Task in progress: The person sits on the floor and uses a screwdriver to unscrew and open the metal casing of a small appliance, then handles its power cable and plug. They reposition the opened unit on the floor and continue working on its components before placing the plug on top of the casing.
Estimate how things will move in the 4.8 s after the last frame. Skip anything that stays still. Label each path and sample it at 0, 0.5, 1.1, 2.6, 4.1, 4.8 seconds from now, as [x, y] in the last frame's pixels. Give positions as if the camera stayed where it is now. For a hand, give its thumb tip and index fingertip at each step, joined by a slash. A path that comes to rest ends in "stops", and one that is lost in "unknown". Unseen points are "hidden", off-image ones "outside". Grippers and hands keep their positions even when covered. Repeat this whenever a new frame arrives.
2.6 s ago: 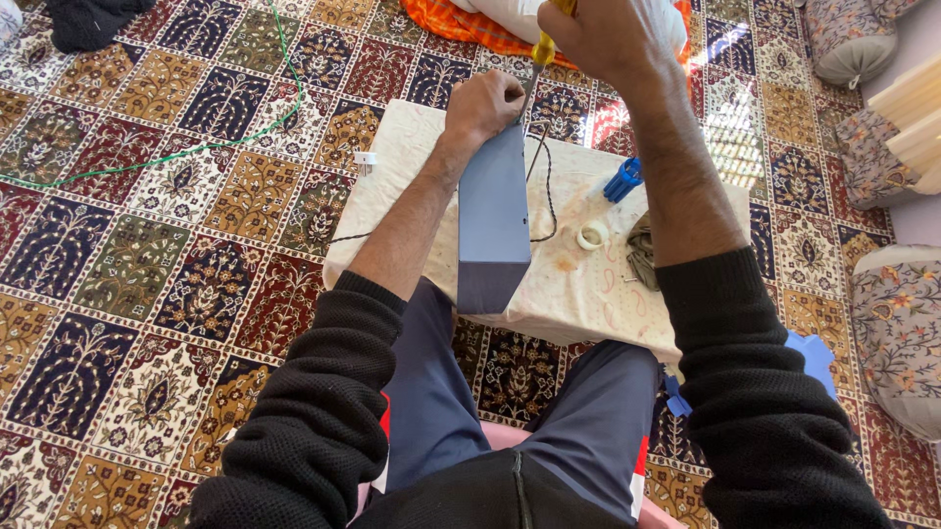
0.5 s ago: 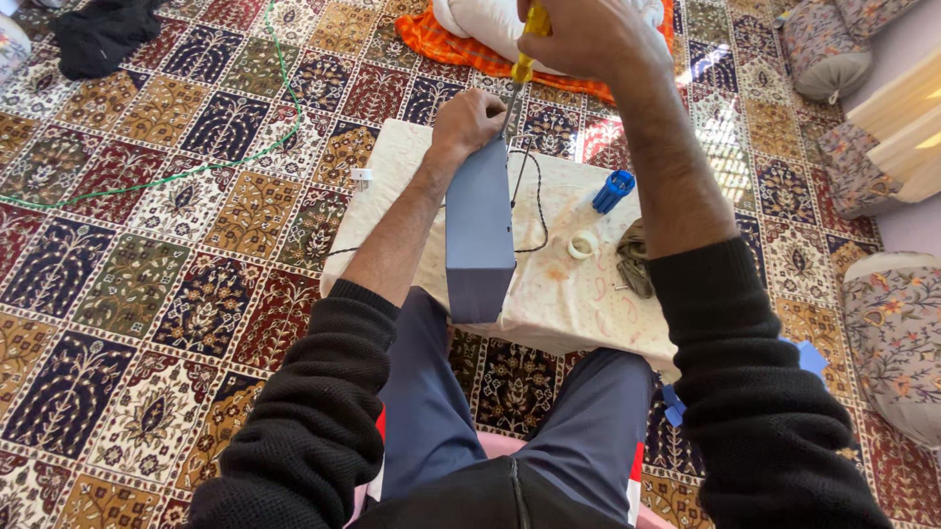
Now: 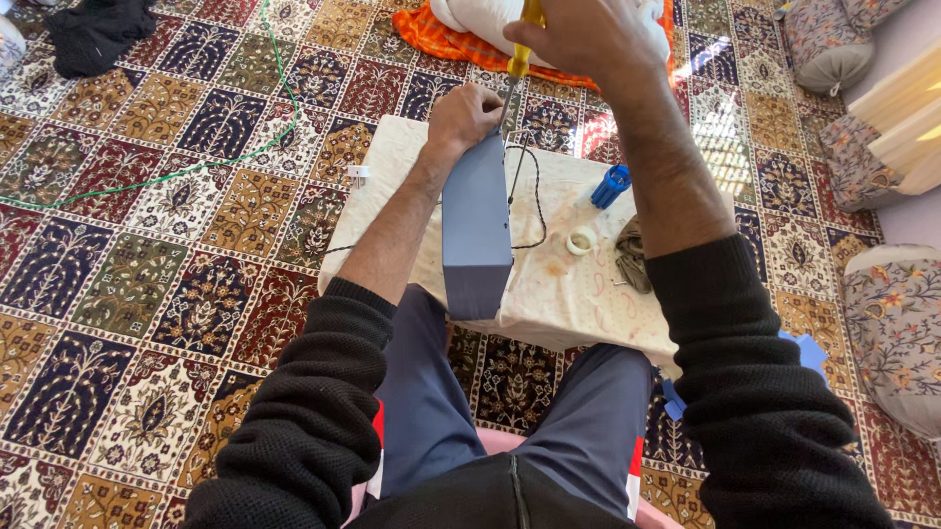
grey and black metal appliance: [476, 215] [477, 216] [476, 216] [432, 214] [469, 207] [519, 186]
yellow-handled screwdriver: [520, 60] [520, 61] [526, 60] [550, 275] hidden [558, 272]
left hand: [512, 107]/[506, 105] [512, 107]/[505, 105] [515, 107]/[507, 105] [557, 283]/[546, 268] [505, 204]/[477, 144] [513, 187]/[524, 138]
right hand: [510, 37]/[536, 5] [514, 35]/[535, 7] [539, 16]/[559, 14] [567, 240]/[567, 241] [516, 245]/[511, 239] [513, 219]/[511, 208]

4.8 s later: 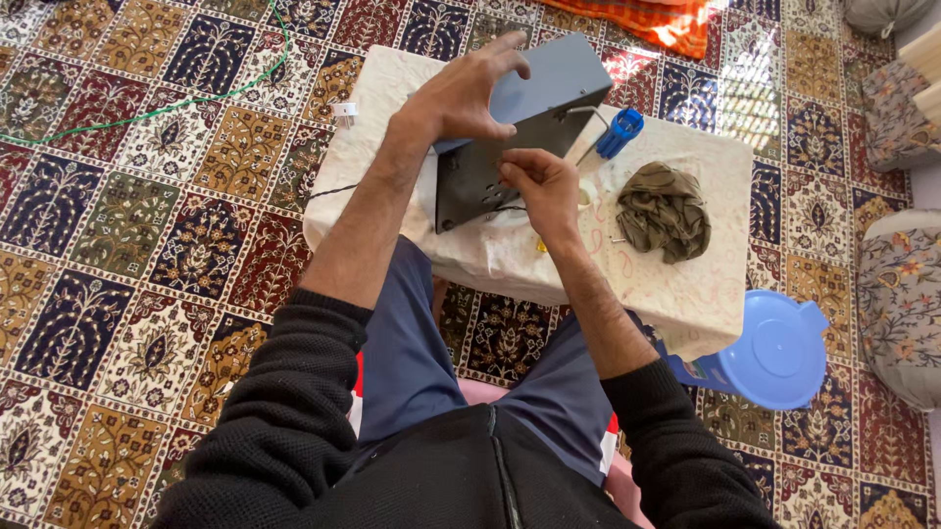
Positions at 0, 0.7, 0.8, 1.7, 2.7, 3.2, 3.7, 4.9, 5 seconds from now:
left hand: [506, 129]/[521, 72] [453, 140]/[428, 97] [453, 129]/[427, 84] [450, 122]/[440, 147] [446, 85]/[439, 46] [430, 82]/[444, 55] [433, 82]/[446, 59] [455, 111]/[427, 109] [461, 112]/[433, 125]
right hand: [507, 166]/[505, 154] [487, 64]/[489, 53] [481, 64]/[486, 53] [479, 63]/[487, 55] [507, 74]/[492, 76] [451, 124]/[439, 152] [445, 121]/[437, 141] [526, 90]/[503, 87] [516, 54]/[498, 46]

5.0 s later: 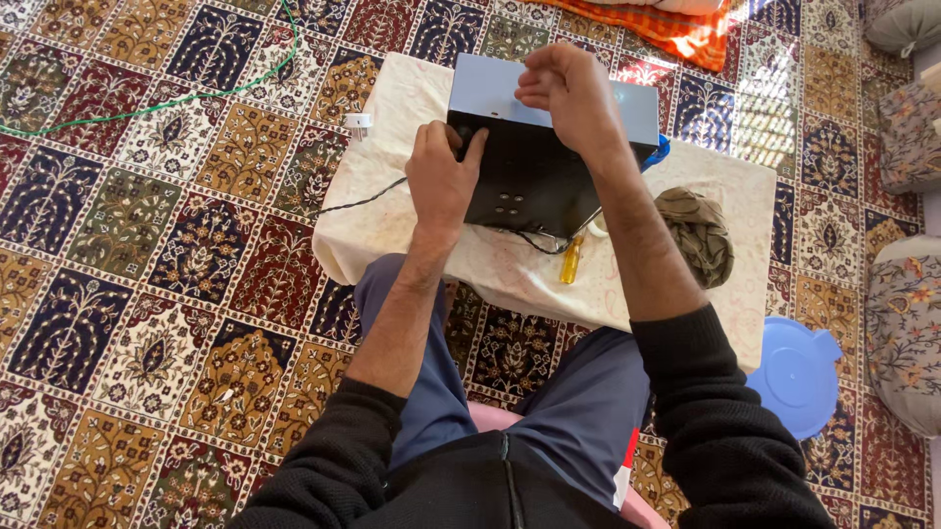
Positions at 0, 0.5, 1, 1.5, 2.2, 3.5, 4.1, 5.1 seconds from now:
left hand: [484, 132]/[454, 144] [471, 129]/[455, 152] [469, 133]/[457, 153] [469, 138]/[459, 157] [471, 133]/[462, 153] [469, 135]/[471, 156] [470, 137]/[474, 155] [472, 149]/[479, 152]
right hand: [544, 75]/[527, 65] [520, 74]/[511, 70] [521, 82]/[506, 70] [505, 106]/[500, 95] [502, 113]/[496, 103] [509, 117]/[501, 110] [499, 119]/[491, 110] [507, 115]/[500, 106]

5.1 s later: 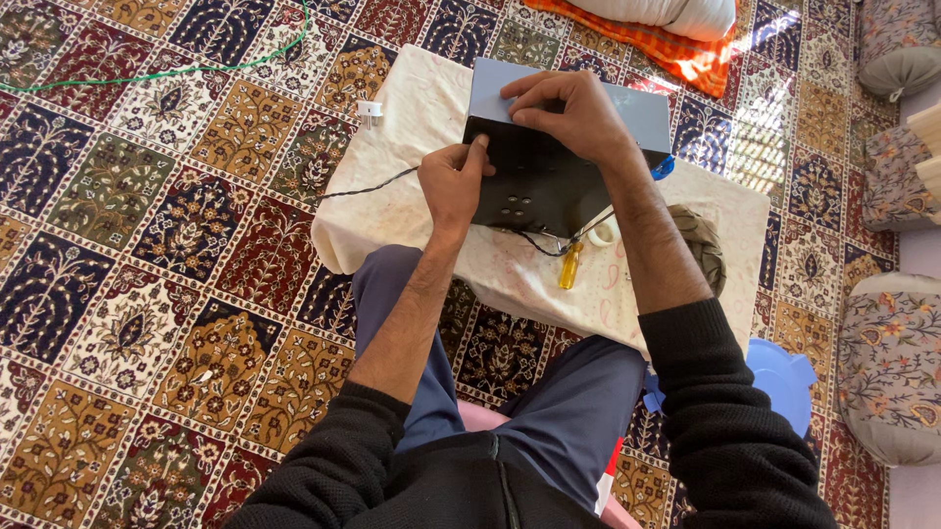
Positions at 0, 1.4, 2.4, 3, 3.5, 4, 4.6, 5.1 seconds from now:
yellow-handled screwdriver: [572, 260] [572, 260] [572, 260] [572, 260] [572, 260] [572, 260] [689, 200] [573, 36]
left hand: [482, 147]/[488, 151] [476, 134]/[487, 156] [475, 123]/[485, 142] [473, 127]/[486, 145] [467, 119]/[476, 144] [501, 101]/[502, 93] [501, 104]/[504, 96] [504, 108]/[506, 99]
right hand: [520, 116]/[514, 107] [516, 110]/[516, 103] [520, 108]/[515, 100] [516, 108]/[515, 104] [519, 93]/[510, 87] [600, 208]/[625, 200] [688, 181]/[702, 184] outside

